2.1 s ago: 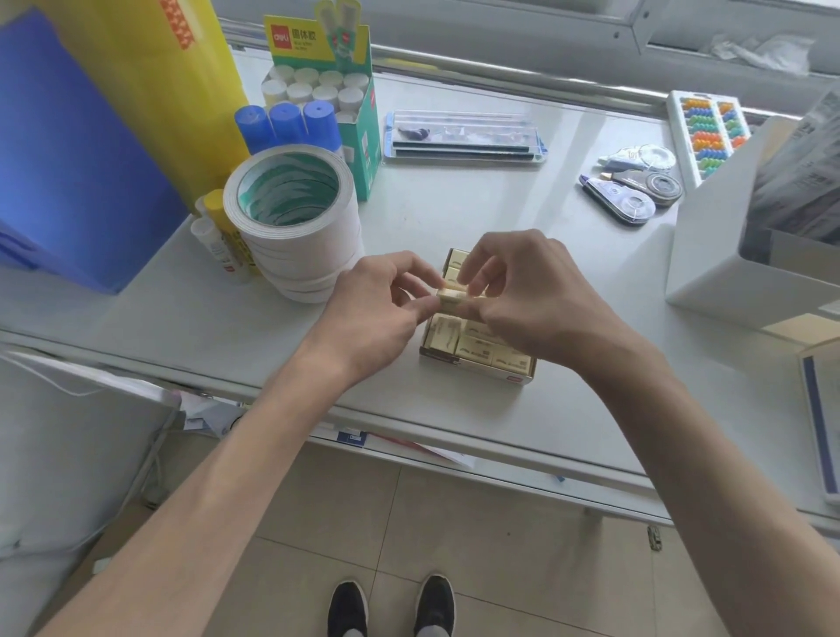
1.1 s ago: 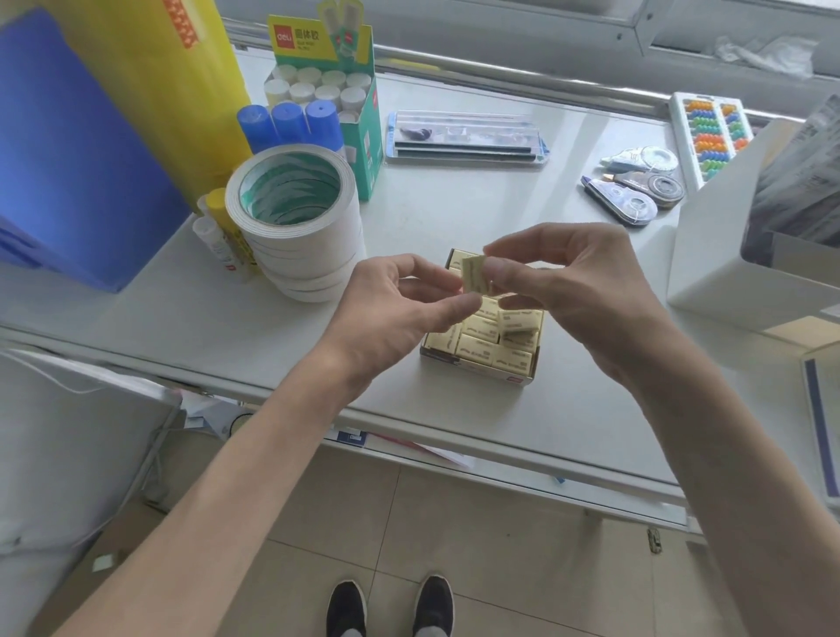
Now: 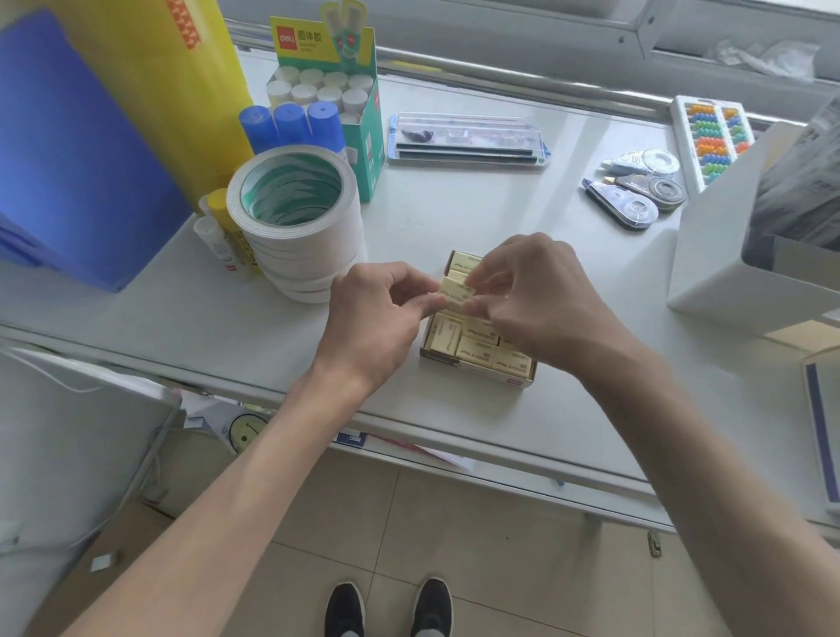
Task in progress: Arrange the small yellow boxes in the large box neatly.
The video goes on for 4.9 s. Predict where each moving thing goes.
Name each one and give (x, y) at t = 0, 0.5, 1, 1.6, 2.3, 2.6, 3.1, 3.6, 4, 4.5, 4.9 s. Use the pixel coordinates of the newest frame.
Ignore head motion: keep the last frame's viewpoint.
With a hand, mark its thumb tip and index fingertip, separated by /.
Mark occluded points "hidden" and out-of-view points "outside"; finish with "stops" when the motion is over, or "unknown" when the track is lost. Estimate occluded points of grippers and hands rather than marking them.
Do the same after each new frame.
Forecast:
small yellow box: (444, 336) (444, 336) (444, 336) (440, 336) (458, 307) (463, 287) (472, 281) (478, 295) (475, 295) (462, 294) (449, 312)
left hand: (448, 296)/(442, 285) (449, 300)/(444, 297) (448, 297)/(446, 286) (449, 341)/(437, 322) (452, 325)/(446, 313) (448, 292)/(447, 291) (456, 297)/(456, 295) (474, 319)/(468, 311) (462, 301)/(464, 288) (449, 291)/(452, 278) (436, 314)/(439, 299)
right hand: (468, 300)/(469, 286) (463, 298)/(464, 291) (462, 299)/(470, 294) (452, 331)/(448, 317) (464, 300)/(465, 285) (484, 292)/(480, 274) (480, 291)/(485, 265) (486, 293)/(475, 269) (482, 297)/(496, 295) (466, 303)/(472, 291) (458, 313)/(459, 301)

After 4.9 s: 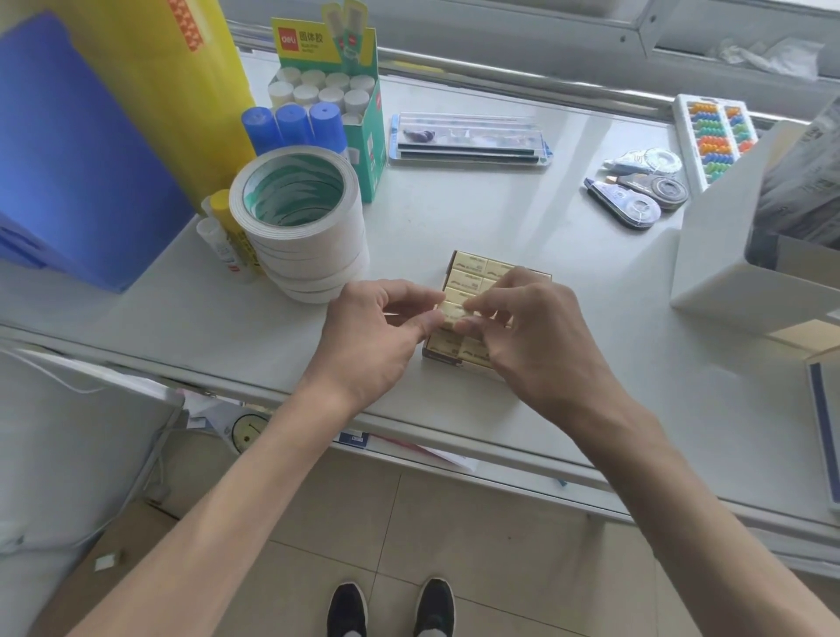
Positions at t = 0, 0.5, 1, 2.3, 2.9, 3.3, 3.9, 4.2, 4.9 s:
small yellow box: hidden hidden hidden (510, 318) (495, 316) (502, 319) (499, 314) (465, 338) (448, 336)
left hand: (440, 313)/(443, 298) (436, 317)/(439, 303) (438, 317)/(440, 303) (464, 319)/(477, 297) (437, 314)/(454, 306) (449, 318)/(459, 302) (470, 310)/(490, 295) (440, 335)/(457, 318) (426, 339)/(440, 314)
right hand: (462, 313)/(462, 301) (452, 315)/(453, 300) (450, 316)/(452, 302) (515, 335)/(516, 307) (482, 323)/(479, 297) (512, 346)/(527, 307) (503, 329)/(507, 310) (474, 355)/(476, 334) (461, 348)/(455, 327)

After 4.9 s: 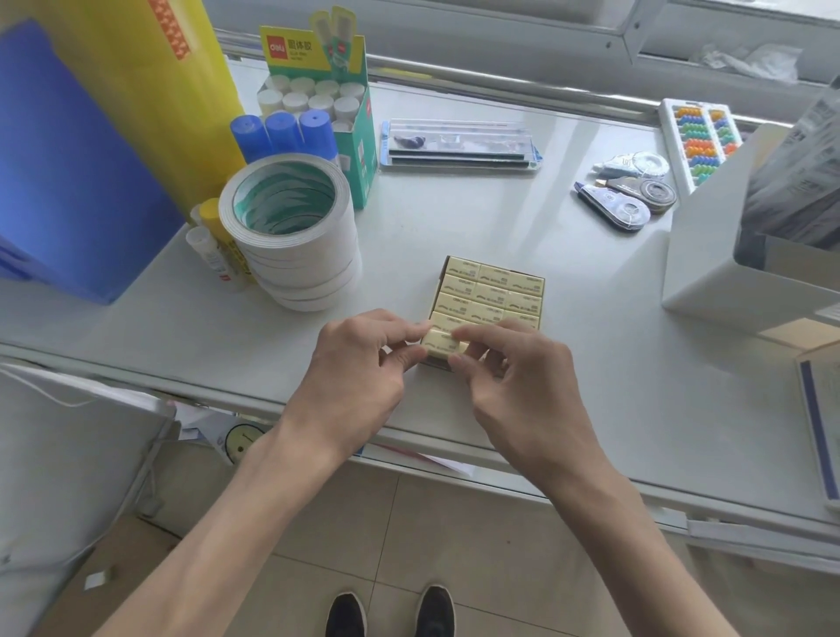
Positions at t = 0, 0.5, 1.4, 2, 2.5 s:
left hand: (420, 346)/(434, 320) (427, 338)/(430, 329) (440, 338)/(425, 340) (438, 314)/(433, 329) (436, 317)/(437, 332)
right hand: (456, 354)/(449, 333) (451, 349)/(448, 328) (445, 335)/(462, 341) (549, 333)/(530, 328) (546, 329)/(538, 323)

